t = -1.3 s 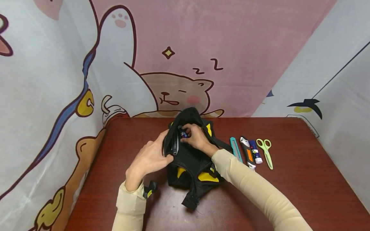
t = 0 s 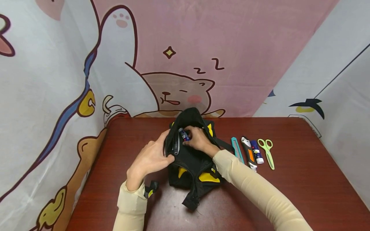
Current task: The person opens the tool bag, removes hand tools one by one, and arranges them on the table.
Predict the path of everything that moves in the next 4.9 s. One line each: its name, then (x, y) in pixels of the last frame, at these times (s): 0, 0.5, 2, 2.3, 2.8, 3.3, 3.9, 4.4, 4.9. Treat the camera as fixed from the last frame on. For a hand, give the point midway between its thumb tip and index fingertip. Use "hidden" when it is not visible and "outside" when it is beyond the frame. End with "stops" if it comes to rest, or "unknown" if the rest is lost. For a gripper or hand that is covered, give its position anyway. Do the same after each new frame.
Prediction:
blue glue stick with white end: (185, 135) (186, 135) (199, 127) (214, 125) (243, 131) (263, 138) (277, 143) (280, 148) (279, 152)
right hand: (188, 137) (189, 136) (204, 128) (220, 127) (248, 131) (269, 139) (283, 144) (287, 150) (286, 154)

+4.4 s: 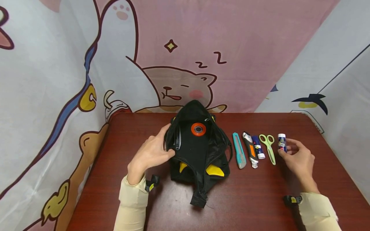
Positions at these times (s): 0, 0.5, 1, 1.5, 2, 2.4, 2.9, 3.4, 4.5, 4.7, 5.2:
right hand: (289, 146) (288, 150) (287, 149) (289, 147) (277, 129) (253, 116) (221, 110) (196, 111) (190, 126) (192, 127) (195, 127)

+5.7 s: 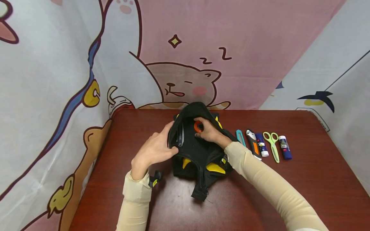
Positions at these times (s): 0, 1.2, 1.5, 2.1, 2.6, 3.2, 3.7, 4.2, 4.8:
orange tape roll: (199, 127) (196, 132) (195, 131) (198, 133) (203, 131) (226, 126) (253, 123) (286, 128) (302, 138)
right hand: (198, 127) (197, 131) (196, 130) (197, 133) (202, 130) (226, 125) (254, 121) (289, 125) (306, 135)

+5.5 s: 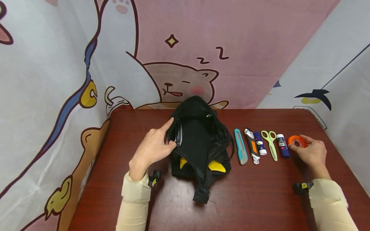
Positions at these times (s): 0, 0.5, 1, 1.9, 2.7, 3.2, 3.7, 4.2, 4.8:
right hand: (303, 141) (302, 142) (309, 135) (251, 99) (210, 95) (191, 106) (185, 117) (184, 123) (184, 126)

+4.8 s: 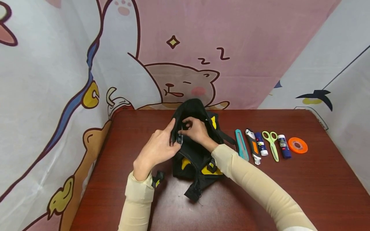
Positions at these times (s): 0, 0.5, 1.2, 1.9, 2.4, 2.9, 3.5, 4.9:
silver and black utility knife: (180, 137) (180, 136) (180, 137) (181, 137) (182, 138) (182, 137) (185, 138) (191, 135)
right hand: (185, 127) (185, 131) (184, 133) (186, 134) (187, 132) (182, 132) (183, 137) (189, 133)

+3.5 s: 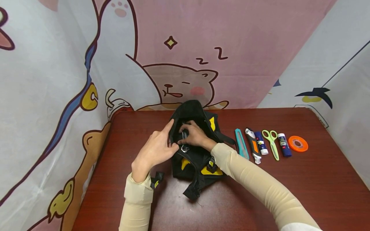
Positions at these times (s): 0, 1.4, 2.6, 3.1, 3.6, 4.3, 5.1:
silver and black utility knife: (184, 139) (190, 135) (234, 122) (273, 126) (306, 131) (314, 139) hidden
right hand: (183, 138) (189, 134) (233, 117) (273, 121) (305, 126) (315, 136) unknown

